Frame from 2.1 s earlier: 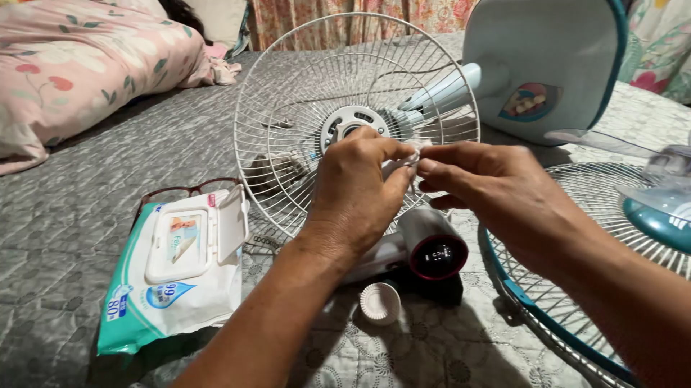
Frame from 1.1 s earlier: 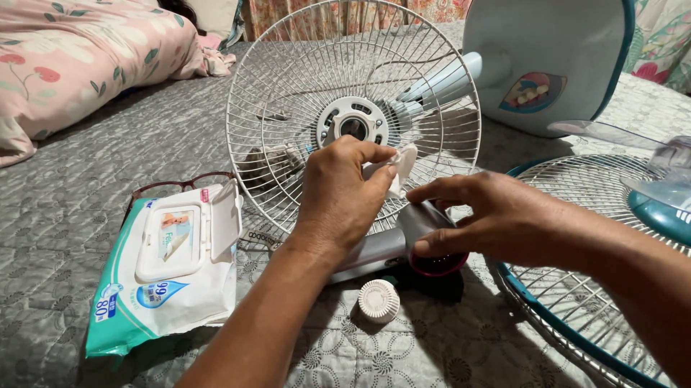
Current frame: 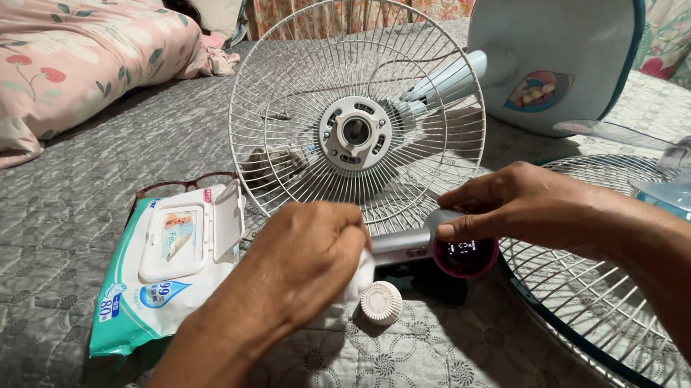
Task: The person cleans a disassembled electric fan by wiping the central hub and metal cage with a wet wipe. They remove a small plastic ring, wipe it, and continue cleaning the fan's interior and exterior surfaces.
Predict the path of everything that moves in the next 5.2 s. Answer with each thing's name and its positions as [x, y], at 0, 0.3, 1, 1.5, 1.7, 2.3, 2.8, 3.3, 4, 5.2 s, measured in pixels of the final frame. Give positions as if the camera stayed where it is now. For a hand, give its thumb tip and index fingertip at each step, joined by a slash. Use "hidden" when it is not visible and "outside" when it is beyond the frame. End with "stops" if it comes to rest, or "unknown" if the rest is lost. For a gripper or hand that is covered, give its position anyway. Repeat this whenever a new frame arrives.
white wet wipe: [361, 274] [363, 298] [391, 307] [410, 313] [404, 314] [374, 250] [331, 149] [303, 135] [299, 169] [280, 169]
silver handheld blower with magenta rim: [436, 242] [430, 244] [415, 243] stops
white ribbed fan knob: [381, 303] [381, 303] [446, 294] [427, 295] [424, 300] stops
left hand: [358, 228]/[361, 259] [391, 340]/[339, 309] [429, 322]/[411, 307] [440, 339]/[397, 311] [450, 350]/[404, 308] [403, 222]/[374, 227] [326, 120]/[316, 103] [295, 118]/[263, 64] [287, 146]/[216, 136] [266, 156]/[247, 136]
right hand: [444, 231]/[450, 205] [439, 233]/[447, 206] [430, 227]/[437, 204] [440, 223]/[439, 197] [443, 227]/[437, 198] [425, 182]/[420, 166] [406, 123]/[403, 116] [393, 127]/[401, 114] [358, 154]/[388, 120] [340, 152]/[365, 105]

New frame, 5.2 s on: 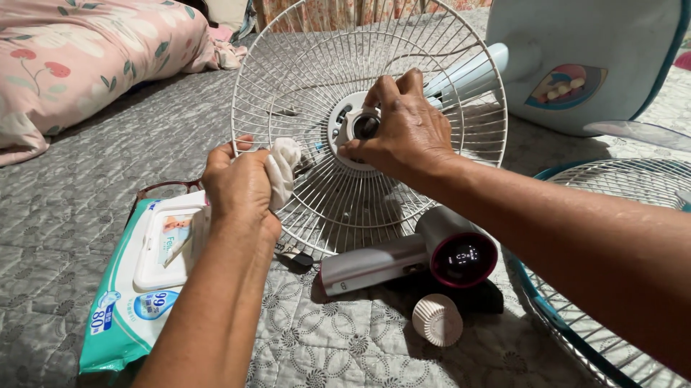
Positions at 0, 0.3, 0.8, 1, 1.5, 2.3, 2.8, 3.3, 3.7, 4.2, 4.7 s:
white wet wipe: [282, 170] [283, 171] [286, 167] [296, 160] hidden hidden hidden hidden hidden hidden hidden
left hand: [267, 156]/[248, 135] [269, 157]/[247, 136] [267, 156]/[246, 136] [262, 124]/[210, 77] [370, 166]/[356, 101] [368, 171]/[376, 107] [370, 173]/[356, 116] [378, 170]/[359, 117] [366, 173]/[365, 104] [346, 154]/[352, 110] [343, 161]/[338, 91]
right hand: [344, 153]/[372, 103] [343, 156]/[373, 103] [356, 163]/[366, 105] [367, 163]/[373, 106] [395, 151]/[387, 108] [396, 153]/[387, 113] [390, 154]/[388, 114] [379, 156]/[390, 123] [374, 160]/[384, 119] [349, 166]/[387, 121] [347, 159]/[380, 117]

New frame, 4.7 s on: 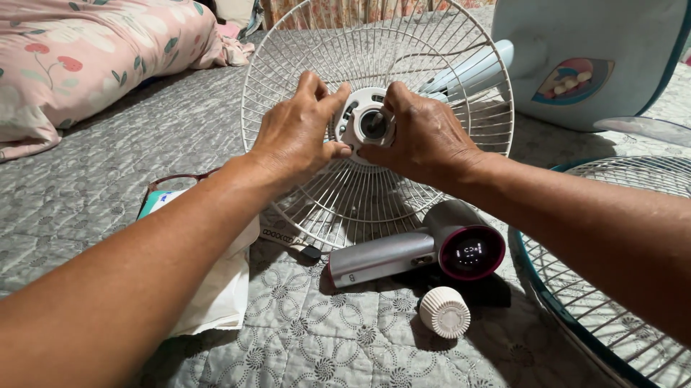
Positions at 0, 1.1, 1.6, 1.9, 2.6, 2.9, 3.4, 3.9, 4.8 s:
left hand: [351, 157]/[346, 87] [342, 157]/[348, 92] [358, 164]/[377, 94] [362, 156]/[371, 112] [378, 148]/[349, 121] [389, 148]/[355, 138] [374, 175]/[365, 104] [374, 162]/[357, 107] [384, 153]/[352, 145]
right hand: [355, 154]/[388, 113] [398, 129]/[357, 114] [408, 139]/[397, 100] [408, 134]/[403, 115] [391, 101]/[384, 95] [376, 93]/[365, 87] [418, 133]/[406, 123] [407, 135]/[399, 137] [373, 109]/[371, 111]

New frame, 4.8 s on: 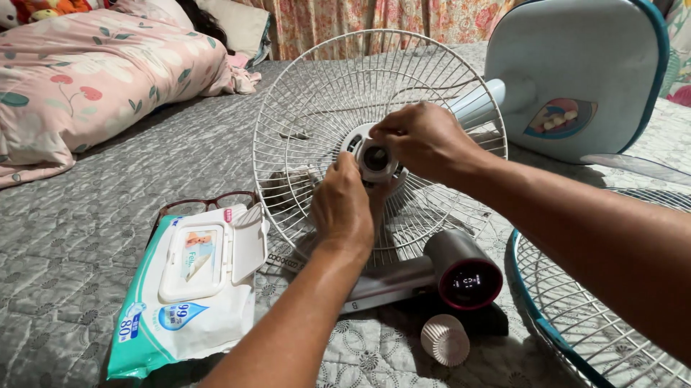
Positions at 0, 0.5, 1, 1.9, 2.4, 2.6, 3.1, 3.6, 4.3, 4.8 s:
left hand: [388, 177]/[358, 169] [393, 190]/[352, 156] [372, 197]/[359, 147] [380, 195]/[353, 135] [381, 199]/[358, 163] [383, 211]/[365, 181] [369, 185]/[350, 136] [377, 219]/[354, 166] [382, 230]/[372, 187] [353, 196]/[353, 142]
right hand: [379, 137]/[377, 138] [417, 146]/[404, 134] [416, 154]/[403, 153] [421, 157]/[409, 153] [408, 151]/[397, 144] [407, 144]/[388, 135] [421, 158]/[407, 154] [412, 147]/[394, 144] [429, 155]/[386, 132] [414, 169]/[400, 172]

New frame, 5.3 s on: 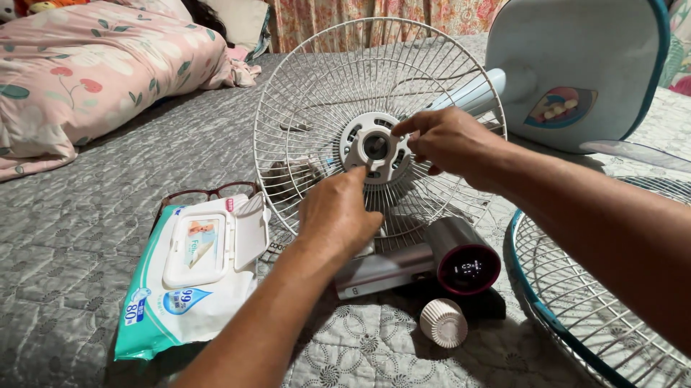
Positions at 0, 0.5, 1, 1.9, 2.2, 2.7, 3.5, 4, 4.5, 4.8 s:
white wet wipe: [341, 205] [343, 202] [345, 199] [347, 203] [347, 204] [344, 196] [344, 194] [356, 198] [356, 184] [354, 180]
left hand: [375, 219]/[360, 169] [348, 205]/[350, 178] [342, 171]/[363, 127] [370, 220]/[359, 176] [338, 177]/[341, 140] [351, 167]/[358, 133] [341, 161]/[339, 120] [362, 166]/[357, 146] [364, 149]/[356, 150] [360, 145]/[355, 147]
right hand: [408, 137]/[391, 135] [418, 149]/[398, 137] [405, 171]/[383, 171] [407, 138]/[390, 132] [420, 158]/[403, 148] [411, 157]/[398, 151] [417, 149]/[407, 140] [409, 141]/[395, 134] [409, 140]/[392, 134] [406, 141]/[391, 137]

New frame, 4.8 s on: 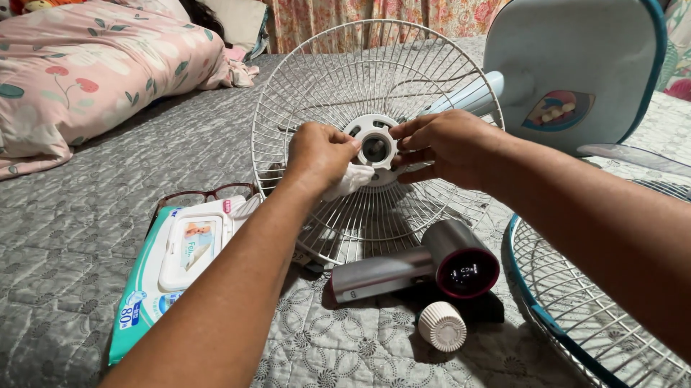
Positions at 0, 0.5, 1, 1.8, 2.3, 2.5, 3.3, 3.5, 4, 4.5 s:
white wet wipe: [352, 180] [347, 196] [342, 200] [340, 203] [341, 217] [352, 218] [336, 188] [334, 176] [363, 153] [378, 150]
white plastic locking ring: [376, 148] [377, 146] [377, 147] [373, 150] [377, 158] [378, 156] [397, 142] [401, 130] [410, 141] [405, 145]
left hand: [358, 145]/[353, 147] [356, 162]/[356, 150] [343, 172]/[347, 148] [335, 169]/[362, 120] [350, 185]/[341, 161] [373, 181]/[348, 160] [336, 135]/[337, 153] [321, 127]/[337, 143] [354, 141]/[345, 133] [384, 130]/[380, 126]
right hand: [405, 141]/[389, 137] [411, 155]/[399, 154] [418, 141]/[405, 137] [416, 149]/[408, 139] [417, 154]/[408, 142] [413, 154]/[404, 145] [414, 146]/[406, 152] [417, 135]/[406, 150] [414, 145]/[399, 161] [410, 150]/[394, 165]

